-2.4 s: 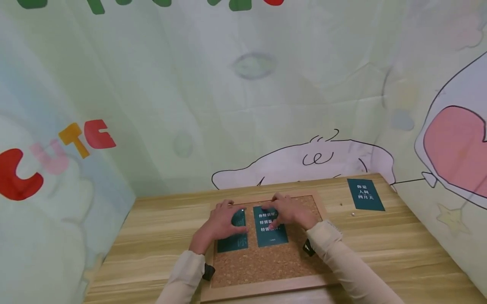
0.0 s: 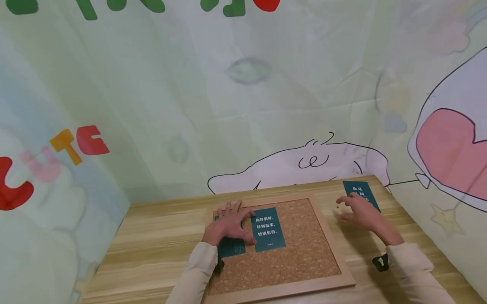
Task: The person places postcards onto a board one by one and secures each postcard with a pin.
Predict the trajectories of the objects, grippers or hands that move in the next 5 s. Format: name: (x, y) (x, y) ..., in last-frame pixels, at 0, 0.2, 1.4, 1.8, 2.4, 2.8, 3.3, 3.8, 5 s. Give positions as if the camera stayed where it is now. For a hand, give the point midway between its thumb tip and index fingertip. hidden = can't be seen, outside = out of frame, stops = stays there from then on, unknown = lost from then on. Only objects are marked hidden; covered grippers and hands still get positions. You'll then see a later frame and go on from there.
small metal thumbtack: hidden hidden (350, 216) (349, 215) (329, 204) (310, 201) (283, 204) (274, 210) (273, 209)
right hand: (326, 210) (334, 216) (339, 219) (338, 215) (318, 206) (299, 202) (273, 206) (265, 210) (265, 208)

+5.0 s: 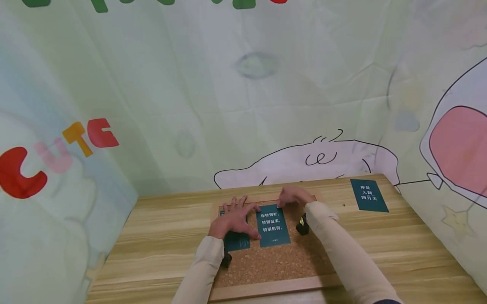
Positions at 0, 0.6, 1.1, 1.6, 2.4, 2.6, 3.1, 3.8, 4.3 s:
left hand: (251, 221) (252, 221) (251, 222) (243, 211) (204, 213) (203, 218) (205, 223) stops
right hand: (271, 204) (270, 203) (271, 204) (271, 203) (271, 204) (271, 204) (271, 204) (271, 202) (289, 192)

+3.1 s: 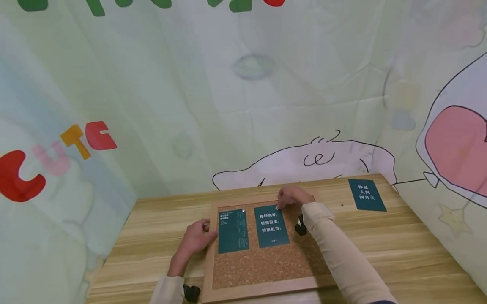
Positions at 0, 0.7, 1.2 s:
right hand: (269, 205) (270, 203) (288, 192)

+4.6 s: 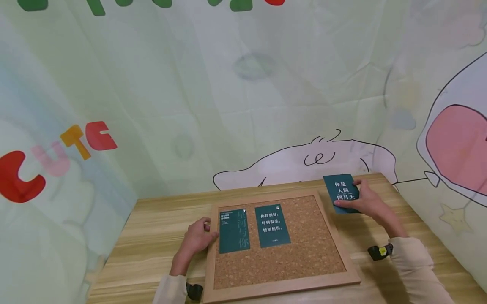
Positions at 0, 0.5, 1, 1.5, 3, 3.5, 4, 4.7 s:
teal postcard with large white text 你是人间四月天: (342, 193) (320, 208) (306, 219) stops
left hand: (205, 225) (206, 225) (206, 225) (205, 225) (206, 224) (225, 203) (263, 202) (286, 207)
right hand: (334, 192) (312, 207) (300, 216) (299, 218) (297, 224) stops

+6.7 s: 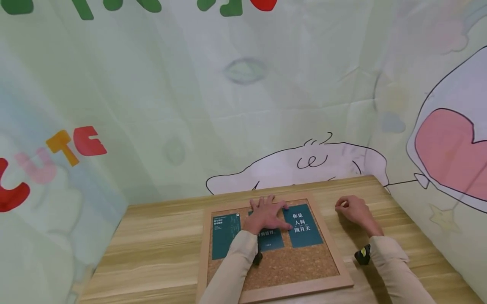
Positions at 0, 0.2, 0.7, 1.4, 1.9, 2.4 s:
small metal thumbtack: (336, 208) (336, 208) (314, 204) (306, 206) stops
right hand: (325, 207) (324, 207) (305, 202) (296, 205) stops

